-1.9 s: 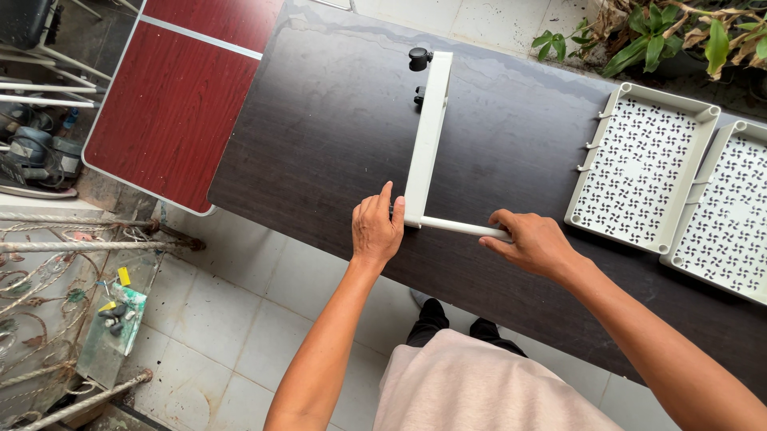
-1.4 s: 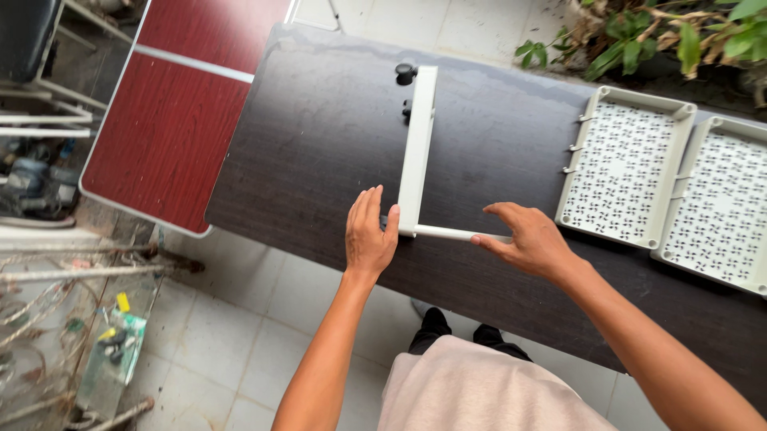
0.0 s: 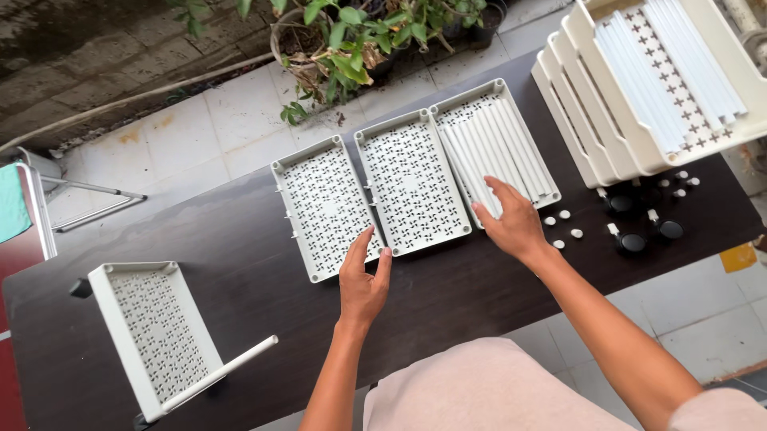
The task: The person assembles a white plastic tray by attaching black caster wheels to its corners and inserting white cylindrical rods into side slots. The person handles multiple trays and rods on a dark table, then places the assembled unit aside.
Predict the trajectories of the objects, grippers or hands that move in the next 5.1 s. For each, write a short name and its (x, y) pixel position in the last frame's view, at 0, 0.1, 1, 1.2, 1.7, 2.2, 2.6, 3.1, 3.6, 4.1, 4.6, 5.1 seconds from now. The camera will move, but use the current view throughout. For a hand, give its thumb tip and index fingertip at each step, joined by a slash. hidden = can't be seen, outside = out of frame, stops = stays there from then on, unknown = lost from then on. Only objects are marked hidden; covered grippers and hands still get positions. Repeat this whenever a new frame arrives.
white cylindrical rod: hidden hidden hidden hidden (514, 148) (512, 148) (511, 150) (480, 157) (331, 277) (196, 402) (147, 416) (126, 386)
left hand: (387, 251)/(371, 227) (400, 241)/(384, 219) (449, 201)/(436, 180) (464, 193)/(451, 173) (463, 196)/(450, 177) (460, 196)/(449, 179) (463, 195)/(452, 179) (431, 199)/(421, 186) (304, 261)/(326, 264) (136, 399)/(170, 399) (87, 421)/(121, 417) (81, 394)/(109, 385)
right hand: (475, 208)/(487, 180) (488, 196)/(500, 169) (521, 175)/(531, 160) (518, 179)/(528, 164) (516, 187)/(528, 193) (516, 183)/(527, 183) (519, 181)/(527, 178) (499, 199)/(491, 201) (388, 301)/(380, 288) (328, 320)/(318, 309) (234, 350)/(234, 333) (166, 388)/(172, 364)

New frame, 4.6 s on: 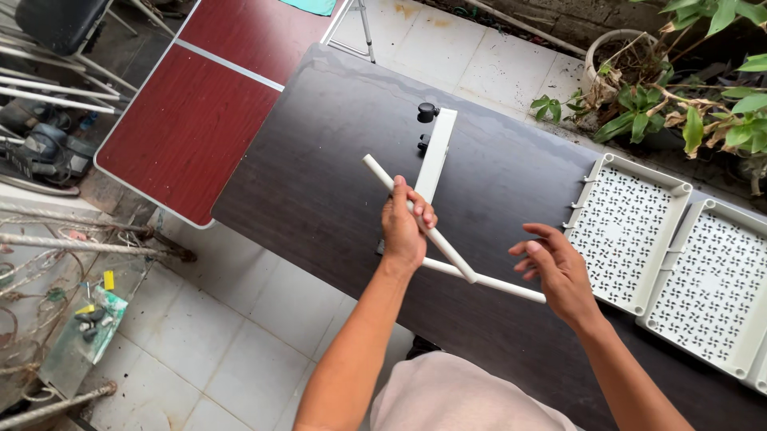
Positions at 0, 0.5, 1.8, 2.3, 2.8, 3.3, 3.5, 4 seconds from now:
white plastic tray with black casters: (430, 174) (430, 174) (414, 187) stops
white cylindrical rod: (479, 279) (479, 279) (436, 288) (438, 270) stops
white cylindrical rod: (421, 218) (426, 182) (496, 163) (503, 161) (494, 150) (498, 150) (500, 149) (512, 143)
left hand: (394, 179)/(410, 200) (407, 156)/(426, 171) (417, 186)/(406, 146) (443, 146)/(438, 105) stops
right hand: (535, 245)/(526, 230) (472, 219)/(472, 203) (510, 186)/(508, 182) (516, 180)/(513, 184) (506, 158)/(502, 159) (507, 155)/(503, 155) (509, 154)/(504, 154) (511, 147)/(513, 142)

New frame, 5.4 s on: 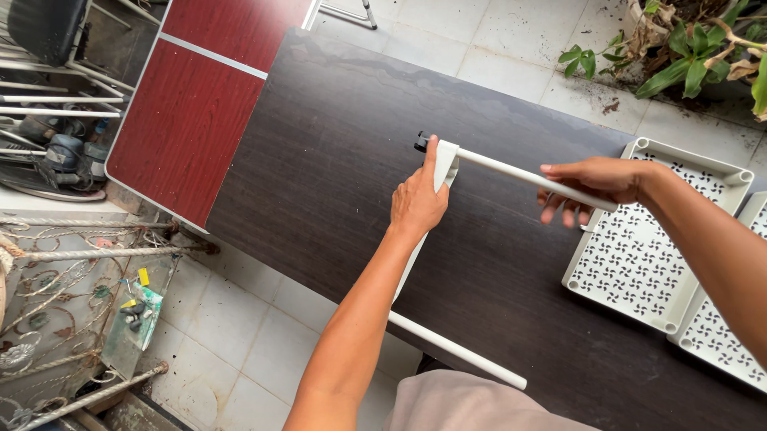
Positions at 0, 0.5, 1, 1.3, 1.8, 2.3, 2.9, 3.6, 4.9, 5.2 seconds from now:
right hand: (542, 168)/(541, 201) (531, 178)/(541, 208) (524, 187)/(534, 197) (521, 167)/(528, 204) (513, 175)/(537, 206) (526, 172)/(538, 208) (528, 181)/(555, 213) (512, 167)/(533, 195) (527, 162)/(540, 203) (521, 174)/(548, 197)

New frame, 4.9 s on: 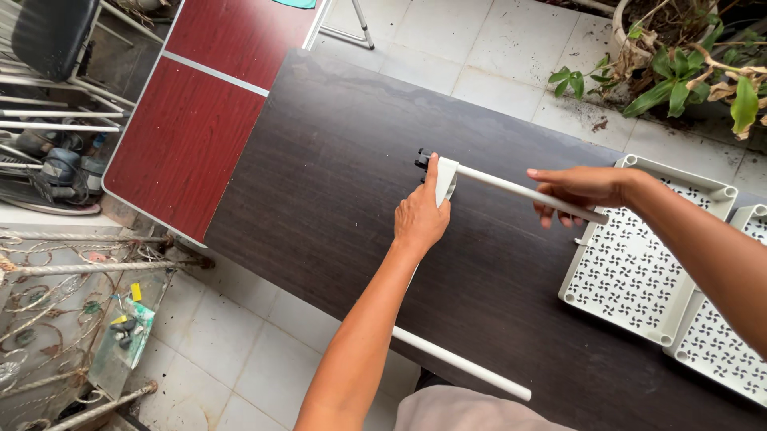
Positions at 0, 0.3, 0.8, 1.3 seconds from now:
white cylindrical rod: (460, 363) (467, 358) (467, 359) (484, 365)
white cylindrical rod: (532, 194) (533, 185) (527, 185) (542, 177)
right hand: (527, 173)/(541, 212) (522, 184)/(549, 207) (525, 194)/(547, 214) (545, 192)/(570, 212)

